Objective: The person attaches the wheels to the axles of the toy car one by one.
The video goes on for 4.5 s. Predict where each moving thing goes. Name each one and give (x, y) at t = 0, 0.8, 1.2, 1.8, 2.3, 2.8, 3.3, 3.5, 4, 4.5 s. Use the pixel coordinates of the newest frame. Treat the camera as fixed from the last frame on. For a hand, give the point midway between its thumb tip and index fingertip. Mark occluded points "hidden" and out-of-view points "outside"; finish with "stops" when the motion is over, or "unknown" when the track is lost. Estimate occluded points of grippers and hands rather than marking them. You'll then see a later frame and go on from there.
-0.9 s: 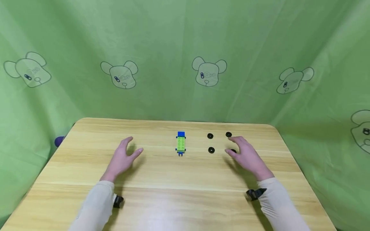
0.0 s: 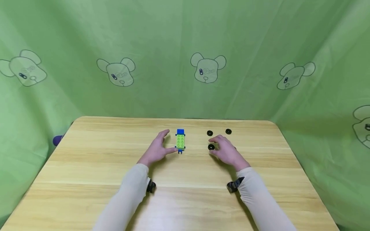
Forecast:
black toy wheel: (211, 147) (211, 147) (211, 147) (210, 146) (208, 144) (206, 142) (201, 143) (199, 143) (194, 145) (191, 146)
left hand: (182, 139) (190, 136) (191, 137) (190, 136) (190, 134) (189, 134) (190, 138) stops
right hand: (218, 145) (218, 146) (219, 146) (218, 146) (215, 143) (214, 142) (210, 144) (207, 144) (202, 145) (200, 146)

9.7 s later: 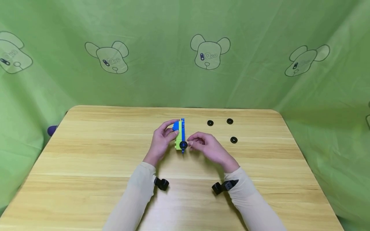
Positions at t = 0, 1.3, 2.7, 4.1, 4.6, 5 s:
black toy wheel: (234, 140) (234, 140) (235, 138) (213, 134) (202, 132) (196, 131)
right hand: (198, 141) (241, 137) (243, 138) (222, 134) (211, 132) (204, 131)

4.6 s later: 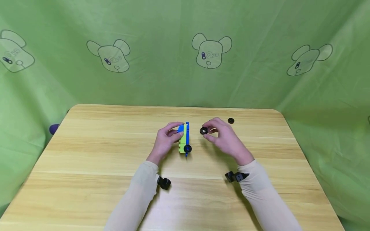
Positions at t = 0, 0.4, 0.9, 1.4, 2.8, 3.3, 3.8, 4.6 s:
black toy wheel: (204, 131) (197, 130) (191, 130) (189, 130) stops
right hand: (212, 131) (205, 131) (200, 130) stops

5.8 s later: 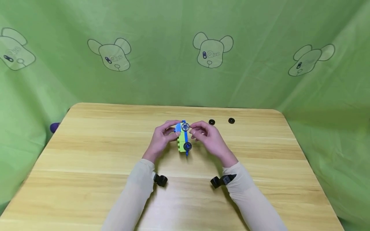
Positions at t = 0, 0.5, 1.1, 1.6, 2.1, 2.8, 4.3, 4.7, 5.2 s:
black toy wheel: (187, 146) (186, 141) (188, 135) (188, 132) (190, 127) hidden (188, 128) stops
black toy wheel: (185, 126) (181, 123) (180, 121) (181, 124) hidden hidden (187, 146) stops
right hand: (200, 129) (199, 139) (195, 140) (196, 136) (198, 131) (202, 124) (210, 121) (221, 120) (220, 120)

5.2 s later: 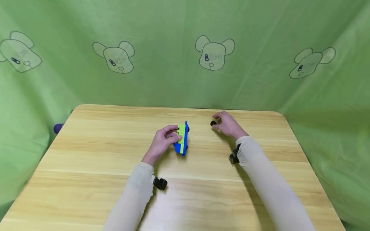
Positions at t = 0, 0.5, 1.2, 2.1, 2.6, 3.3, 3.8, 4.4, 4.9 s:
black toy wheel: (213, 123) (213, 123) (215, 125) (215, 124) (213, 125) (201, 133) (197, 134) (193, 134) (192, 134)
right hand: (221, 122) (221, 124) (222, 126) (223, 125) (221, 126) (208, 134) (203, 134) (201, 134) (200, 134)

